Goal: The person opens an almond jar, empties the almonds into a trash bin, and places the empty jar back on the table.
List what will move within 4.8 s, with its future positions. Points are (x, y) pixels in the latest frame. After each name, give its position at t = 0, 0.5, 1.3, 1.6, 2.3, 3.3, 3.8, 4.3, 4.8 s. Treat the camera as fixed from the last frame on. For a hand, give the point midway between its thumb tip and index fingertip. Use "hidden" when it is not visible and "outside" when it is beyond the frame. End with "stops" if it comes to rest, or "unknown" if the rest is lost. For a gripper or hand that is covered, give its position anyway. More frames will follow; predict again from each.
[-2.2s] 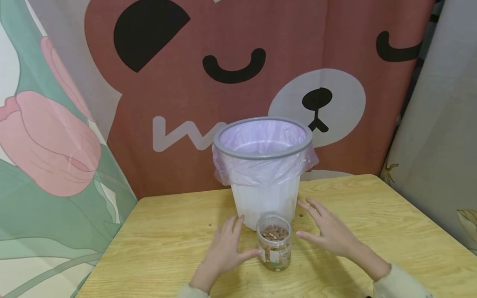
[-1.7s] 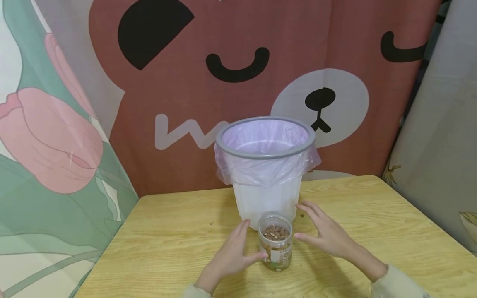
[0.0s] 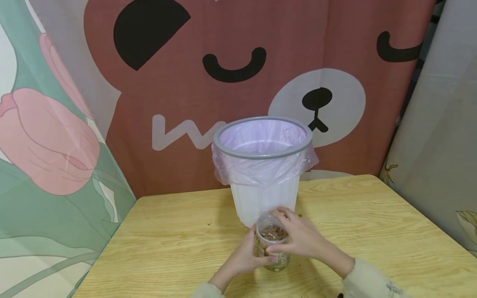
left hand: (273, 237) (274, 236) (274, 238) (275, 238) (277, 239) (279, 240) (282, 243) stops

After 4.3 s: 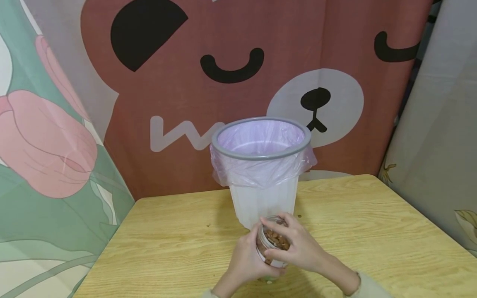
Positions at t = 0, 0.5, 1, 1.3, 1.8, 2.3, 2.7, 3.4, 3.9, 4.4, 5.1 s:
clear plastic almond jar: (272, 251) (271, 253) (271, 254) (273, 255) (275, 258) (275, 250) (276, 254) (275, 259) (277, 265) (277, 260) (277, 259)
left hand: (280, 245) (280, 246) (280, 249) (282, 251) (284, 252) (272, 239) (289, 247) (288, 247) (290, 259) stops
right hand: (265, 236) (264, 238) (265, 239) (267, 240) (269, 242) (270, 233) (266, 231) (267, 238) (268, 246) (270, 236) (270, 241)

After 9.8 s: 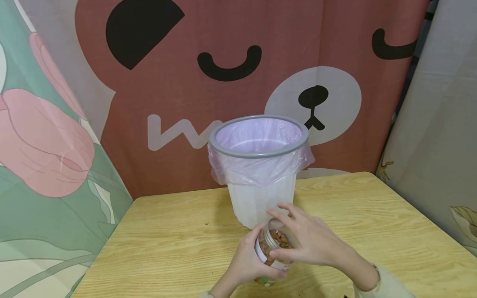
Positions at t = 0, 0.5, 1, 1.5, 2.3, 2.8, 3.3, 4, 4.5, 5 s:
right hand: (270, 231) (273, 231) (276, 238) (271, 240) (273, 235) (274, 241) (280, 245) (281, 248) (282, 246) (287, 247)

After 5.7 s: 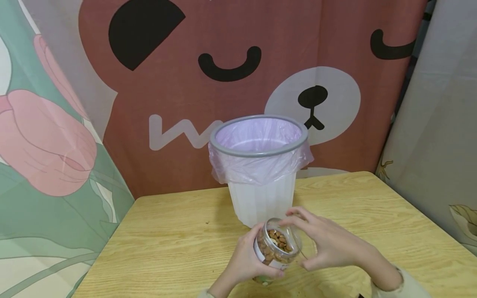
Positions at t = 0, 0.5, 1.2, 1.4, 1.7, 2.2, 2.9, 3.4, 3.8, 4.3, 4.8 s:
clear plastic jar lid: (291, 242) (296, 244) (303, 246) (305, 246) (306, 247) (310, 250) (315, 254) (317, 254) stops
right hand: (293, 244) (295, 244) (298, 248) (299, 249) (300, 250) (304, 252) (311, 257) (315, 259) (316, 261) (316, 261) (320, 263)

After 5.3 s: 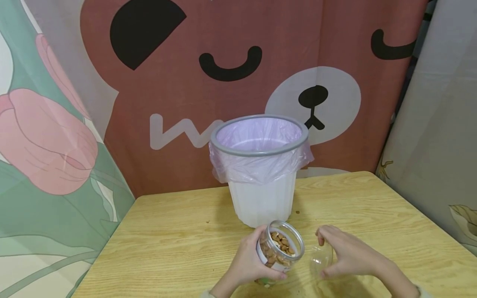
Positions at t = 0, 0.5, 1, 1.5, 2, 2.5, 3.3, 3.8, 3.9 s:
right hand: (322, 261) (329, 263) (330, 264) (333, 269) (334, 273) (336, 275) (338, 279) (341, 281) (342, 281)

